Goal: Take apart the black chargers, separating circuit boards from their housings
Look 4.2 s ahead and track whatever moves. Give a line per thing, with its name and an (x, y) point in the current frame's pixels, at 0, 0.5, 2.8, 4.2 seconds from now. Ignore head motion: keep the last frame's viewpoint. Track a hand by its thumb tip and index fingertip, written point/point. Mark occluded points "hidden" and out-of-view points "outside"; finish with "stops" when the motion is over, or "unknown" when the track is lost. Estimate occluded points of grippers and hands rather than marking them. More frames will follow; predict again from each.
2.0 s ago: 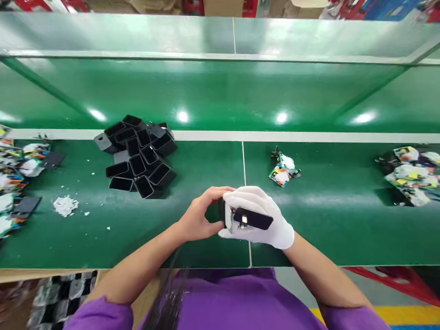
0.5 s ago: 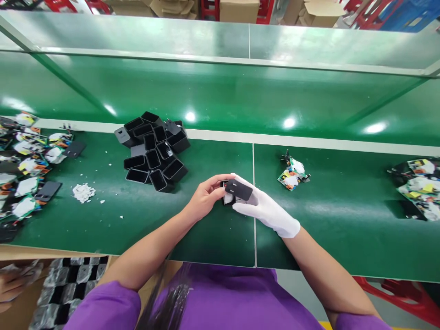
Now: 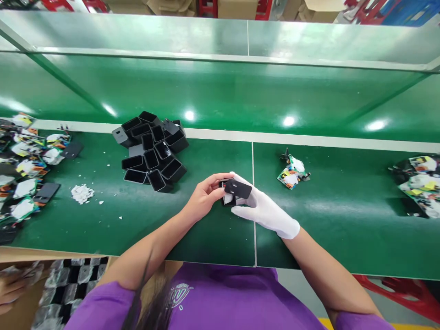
black charger housing: (228, 194) (228, 201) (239, 180) (230, 201)
left hand: (227, 190)/(232, 177) (243, 218)/(240, 185) (238, 185)/(229, 171) (229, 199)/(233, 189)
right hand: (231, 208)/(229, 171) (232, 192)/(230, 180) (295, 154)/(259, 114) (235, 197)/(236, 201)

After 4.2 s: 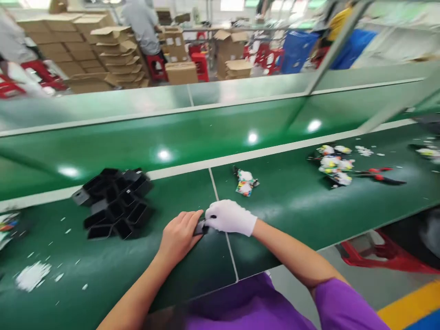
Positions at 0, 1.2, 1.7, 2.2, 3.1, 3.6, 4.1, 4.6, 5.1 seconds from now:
black charger housing: (200, 227) (186, 230) (209, 224) (236, 218) (205, 269) (205, 267) (204, 268) (205, 278) (205, 284)
circuit board with wired black plug cover: hidden (192, 225) (217, 220) (247, 215) (229, 263) (228, 263) (227, 265) (230, 274) (229, 279)
red and black pliers: (377, 175) (377, 175) (379, 170) (351, 187) (254, 249) (255, 254) (254, 254) (254, 261) (254, 267)
left hand: (198, 225)/(200, 215) (197, 229)/(190, 224) unknown
right hand: (204, 221)/(207, 225) (301, 188)/(294, 178) (376, 169)/(377, 168) unknown

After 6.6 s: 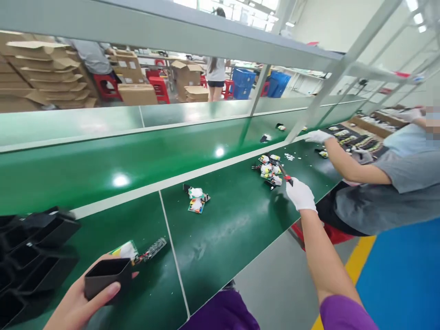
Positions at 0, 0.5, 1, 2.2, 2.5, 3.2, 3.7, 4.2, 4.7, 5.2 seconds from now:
black charger housing: (108, 278) (127, 272) (148, 266) (90, 286) (111, 292) (133, 273) (131, 285) (128, 290) (127, 297) (132, 261)
circuit board with wired black plug cover: (135, 254) (150, 250) (166, 245) (138, 250) (157, 256) (160, 252) (151, 259) (150, 267) (151, 273) (153, 241)
red and black pliers: (287, 178) (301, 175) (308, 179) hidden hidden hidden hidden hidden hidden hidden
right hand: (286, 183)/(285, 183) (296, 178)/(302, 176) (234, 198)/(229, 183) (152, 284)/(141, 237) (141, 282)/(136, 246) (145, 276)/(145, 241) (144, 282)/(136, 249) (144, 295)/(132, 259) (141, 299)/(125, 267) (135, 266)/(145, 237)

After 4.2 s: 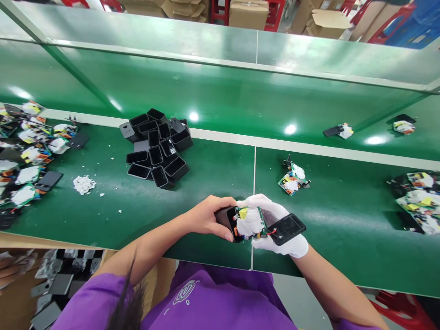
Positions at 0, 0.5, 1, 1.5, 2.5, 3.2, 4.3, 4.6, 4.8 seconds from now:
black charger housing: (228, 223) (227, 228) (232, 201) (230, 202) (232, 208) (233, 213) stops
circuit board with wired black plug cover: (258, 224) (252, 226) (250, 195) (250, 197) (250, 208) (254, 218) stops
left hand: (235, 243)/(236, 218) (239, 229)/(238, 220) (238, 206)/(242, 201) (237, 213)/(241, 186) (237, 214)/(242, 193) (239, 220)/(246, 197) stops
right hand: (247, 242)/(241, 204) (240, 241)/(233, 206) (234, 207)/(240, 184) (237, 209)/(244, 187) (231, 226)/(240, 197) (229, 235)/(244, 202) stops

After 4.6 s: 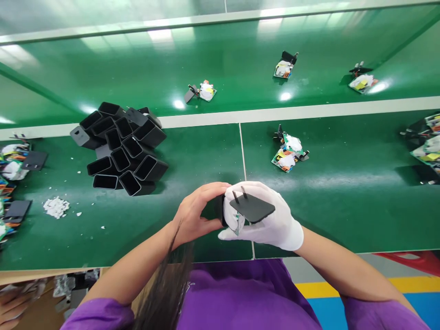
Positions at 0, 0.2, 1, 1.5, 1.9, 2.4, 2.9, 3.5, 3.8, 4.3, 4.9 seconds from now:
circuit board with wired black plug cover: (240, 212) (241, 212) (239, 204) (237, 206) (232, 204) (241, 203) (240, 200) (238, 203) (239, 204) (238, 205) (241, 208)
right hand: (218, 236)/(226, 198) (218, 235)/(227, 198) (219, 227)/(225, 189) (219, 231)/(223, 192) (216, 226)/(226, 191) (223, 233)/(232, 191) (229, 234)/(237, 190) (219, 231)/(230, 193) (220, 232)/(228, 195) (220, 232)/(227, 195) (220, 236)/(227, 196)

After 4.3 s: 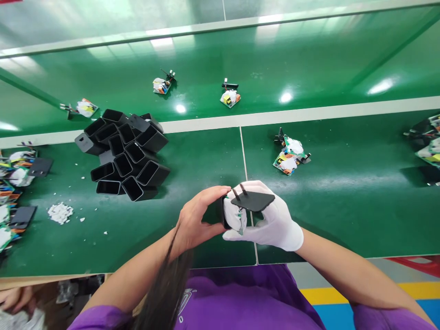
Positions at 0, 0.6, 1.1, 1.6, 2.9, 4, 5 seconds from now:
black charger housing: (221, 213) (222, 214) (222, 217) (222, 205) (215, 195) (220, 193) (224, 206)
circuit board with wired black plug cover: (240, 210) (243, 213) (243, 219) (232, 198) (217, 188) (225, 190) (232, 198)
left hand: (231, 216)/(229, 190) (233, 220)/(231, 193) (233, 221)/(233, 195) (231, 211)/(225, 186) (222, 193)/(223, 178) (233, 208)/(228, 179) (234, 222)/(226, 192)
right hand: (222, 237)/(228, 200) (222, 241)/(229, 200) (222, 246)/(225, 204) (219, 217)/(219, 182) (219, 197)/(215, 170) (232, 186)/(228, 193) (241, 178)/(222, 179)

